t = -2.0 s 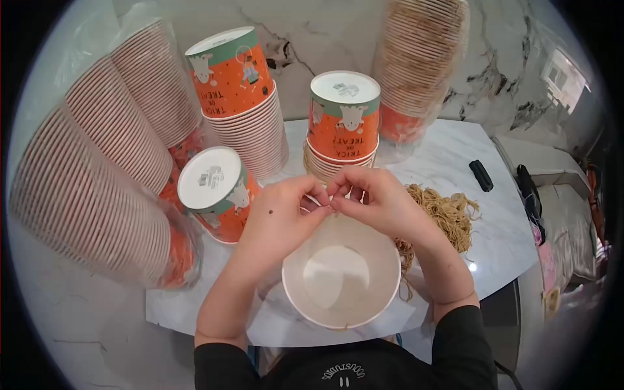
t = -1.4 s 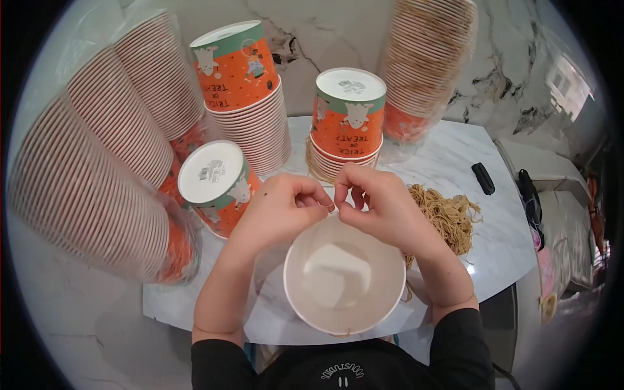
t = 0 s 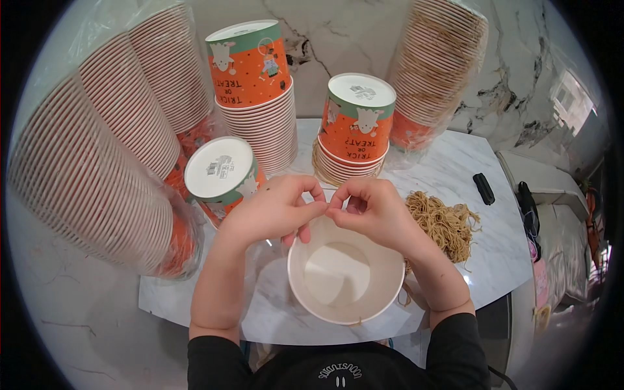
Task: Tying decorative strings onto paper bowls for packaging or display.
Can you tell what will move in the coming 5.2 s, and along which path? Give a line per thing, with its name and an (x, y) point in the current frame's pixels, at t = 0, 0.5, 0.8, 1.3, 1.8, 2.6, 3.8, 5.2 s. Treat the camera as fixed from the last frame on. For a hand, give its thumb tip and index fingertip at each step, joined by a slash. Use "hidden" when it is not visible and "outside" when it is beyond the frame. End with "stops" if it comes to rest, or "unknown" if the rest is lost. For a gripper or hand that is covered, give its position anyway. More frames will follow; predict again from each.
orange Halloween paper bowl: (346, 267) (345, 271) (347, 273) (346, 278) (342, 259) (341, 260) (346, 248) (345, 252)
tan twine string: (355, 314) (341, 281) (312, 276) (320, 277) (326, 265) (331, 265) (324, 249) (321, 254)
left hand: (319, 211)/(317, 207) (324, 216)/(325, 188) (331, 217)/(329, 211) (329, 210)/(325, 210) (328, 194)/(328, 187) (328, 183)/(328, 179) (331, 180)/(330, 174) (326, 198)/(325, 193)
right hand: (334, 215)/(338, 210) (335, 221)/(338, 218) (339, 215)/(343, 215) (341, 209)/(344, 208) (345, 194)/(346, 184) (342, 193)/(343, 184) (348, 180)/(350, 172) (340, 191)/(351, 171)

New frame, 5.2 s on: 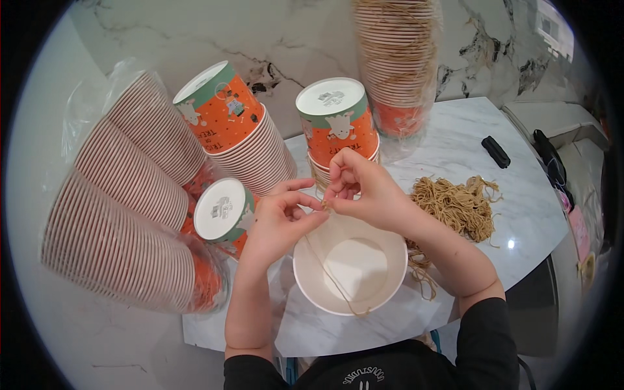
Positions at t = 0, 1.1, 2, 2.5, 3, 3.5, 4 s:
orange Halloween paper bowl: (350, 261) (348, 263) (352, 268) (354, 276) (352, 273) (349, 276) (346, 295)
tan twine string: (327, 267) (318, 274) (323, 282) (324, 283) (321, 281) (332, 281) (295, 309)
left hand: (321, 213)/(320, 209) (309, 211)/(309, 208) (306, 214)/(304, 200) (309, 218)/(306, 207) (312, 226)/(304, 212) (308, 216)/(293, 191) (291, 264)/(256, 244)
right hand: (331, 204)/(336, 182) (330, 210)/(330, 190) (332, 218)/(330, 203) (325, 229)/(333, 222) (333, 225)/(336, 217) (322, 225)/(323, 217) (355, 241)/(351, 229)

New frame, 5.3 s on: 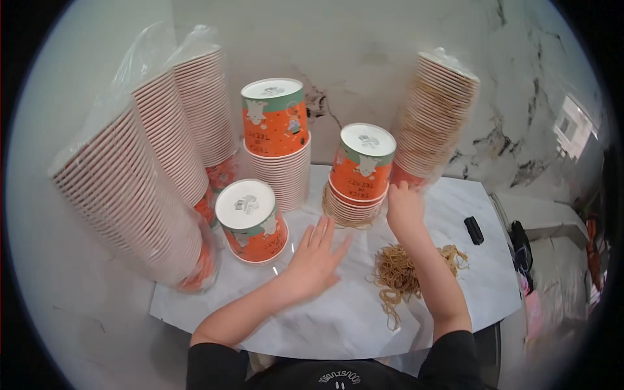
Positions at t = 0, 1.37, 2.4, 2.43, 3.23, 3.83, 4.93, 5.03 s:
orange Halloween paper bowl: (251, 220) (195, 238) (320, 254) (320, 252) (337, 233) stops
tan twine string: hidden hidden (399, 239) (399, 237) (382, 249) (361, 248) (358, 244) (359, 241)
left hand: (336, 273)/(347, 235) (146, 283)/(133, 258) (279, 273)/(292, 264) (279, 272)/(290, 263) (372, 262)/(373, 244) (355, 258)/(352, 253) (355, 246)/(350, 246) (356, 244)/(351, 245)
right hand: (395, 200)/(393, 194) (289, 259)/(280, 257) (402, 238)/(404, 233) (403, 236)/(405, 232) (388, 249)/(390, 246) (371, 250)/(373, 243) (365, 251)/(365, 242) (367, 249)/(366, 239)

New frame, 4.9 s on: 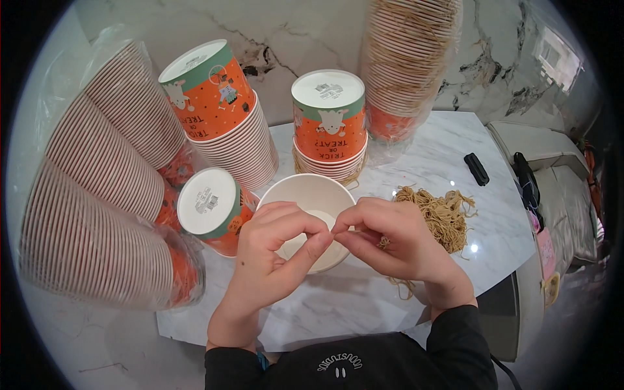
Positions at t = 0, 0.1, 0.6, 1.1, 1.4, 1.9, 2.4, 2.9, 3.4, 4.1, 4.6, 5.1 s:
orange Halloween paper bowl: (307, 216) (307, 216) (298, 220) (333, 231) (340, 212) (327, 209) (328, 222) (320, 235) (331, 263) (353, 302) (303, 319) (285, 318)
tan twine string: (332, 233) (333, 228) (372, 191) (338, 196) (343, 188) (337, 195) (334, 195) (335, 211) (329, 245) (328, 246) (299, 292) (317, 273)
left hand: (329, 237)/(322, 237) (330, 234)/(324, 235) (347, 247)/(343, 219) (320, 227)/(321, 190) (326, 222)/(321, 181) (328, 229)/(325, 184) (315, 203)/(325, 189) (310, 215)/(311, 215) (318, 248)/(312, 245) (335, 260)/(333, 243) (285, 310)/(292, 291) (263, 297)/(267, 289)
right hand: (344, 240)/(341, 230) (346, 237)/(342, 226) (375, 190)/(377, 183) (347, 194)/(349, 196) (350, 194)/(351, 187) (345, 202)/(350, 194) (343, 207)/(347, 197) (349, 213)/(343, 199) (329, 250)/(324, 238) (336, 252)/(330, 240) (323, 296)/(302, 290) (355, 265)/(352, 258)

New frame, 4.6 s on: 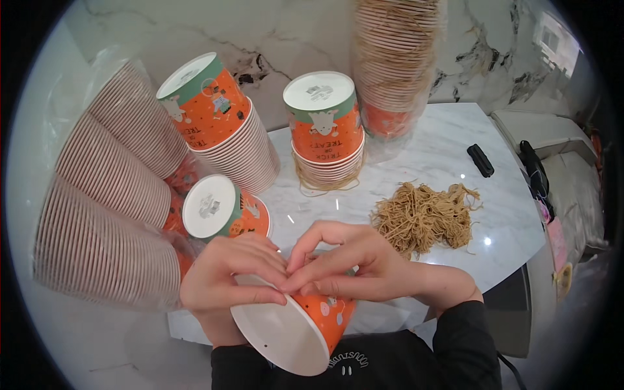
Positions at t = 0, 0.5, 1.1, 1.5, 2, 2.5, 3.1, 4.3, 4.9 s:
orange Halloween paper bowl: (297, 317) (281, 318) (286, 294) (286, 291) (297, 297) (292, 288) (294, 279) (319, 286) (315, 280)
tan twine string: (289, 291) (309, 272) (344, 250) (335, 234) (352, 273) (361, 269) (316, 217) (316, 213) (318, 211)
left hand: (277, 308)/(284, 290) (258, 296)/(261, 288) (287, 250)/(290, 246) (287, 246)/(290, 243) (306, 251)/(306, 246) (295, 239)/(299, 236) (299, 220)/(299, 217) (311, 214)/(314, 218) (308, 210)/(316, 214)
right hand: (312, 294)/(290, 288) (347, 264)/(345, 257) (583, 211)/(545, 213) (482, 139)/(471, 124) (318, 264)/(321, 241) (344, 272)/(302, 222) (324, 224)/(317, 208) (335, 212)/(324, 200) (330, 213)/(333, 206)

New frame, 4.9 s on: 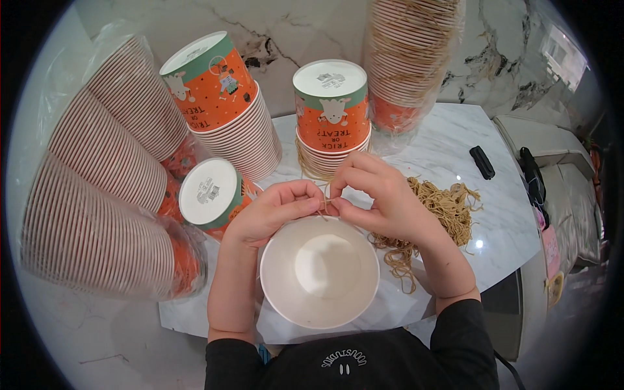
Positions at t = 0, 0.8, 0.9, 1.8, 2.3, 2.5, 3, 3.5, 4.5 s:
tan twine string: (326, 201) (332, 205) (332, 205) (338, 201) (337, 196) (339, 197) (338, 203) (330, 211) (325, 209)
left hand: (315, 199)/(322, 204) (329, 204)/(324, 181) (330, 205)/(325, 179) (335, 207)/(331, 198) (328, 204)/(330, 189) (326, 206)/(332, 195) (329, 211)/(326, 206) (326, 196)/(330, 204) (315, 192)/(324, 197)

